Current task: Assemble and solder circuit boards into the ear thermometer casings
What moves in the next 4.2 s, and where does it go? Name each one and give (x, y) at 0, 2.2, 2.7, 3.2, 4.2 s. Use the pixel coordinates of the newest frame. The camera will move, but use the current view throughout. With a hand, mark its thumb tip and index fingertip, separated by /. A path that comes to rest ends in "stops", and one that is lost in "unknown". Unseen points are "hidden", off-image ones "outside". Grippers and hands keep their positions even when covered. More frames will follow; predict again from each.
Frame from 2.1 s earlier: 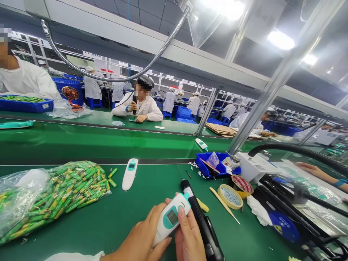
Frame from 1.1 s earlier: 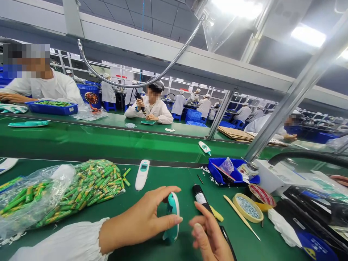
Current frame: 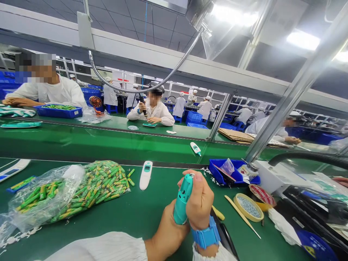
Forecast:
teal thermometer body with circuit board: (183, 199) (159, 188) (159, 190) (162, 193) (166, 198)
left hand: (201, 221)/(193, 210) (179, 209)/(174, 207) (177, 209)/(171, 208) (177, 214)/(171, 210) (180, 217)/(176, 218)

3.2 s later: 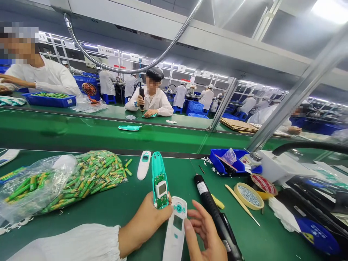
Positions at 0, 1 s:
teal thermometer body with circuit board: (160, 183) (164, 189)
left hand: (176, 205)/(170, 200) (179, 208)/(174, 209)

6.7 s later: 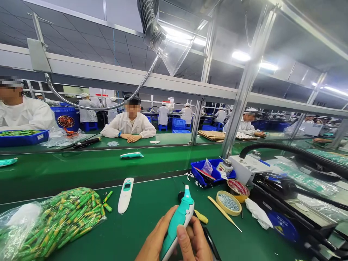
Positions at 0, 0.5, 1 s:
teal thermometer body with circuit board: (177, 223) (193, 245) (185, 230)
white thermometer front cover: (182, 233) (198, 253) (179, 235)
left hand: (181, 243)/(177, 207) outside/(183, 229) (191, 259)/(187, 226)

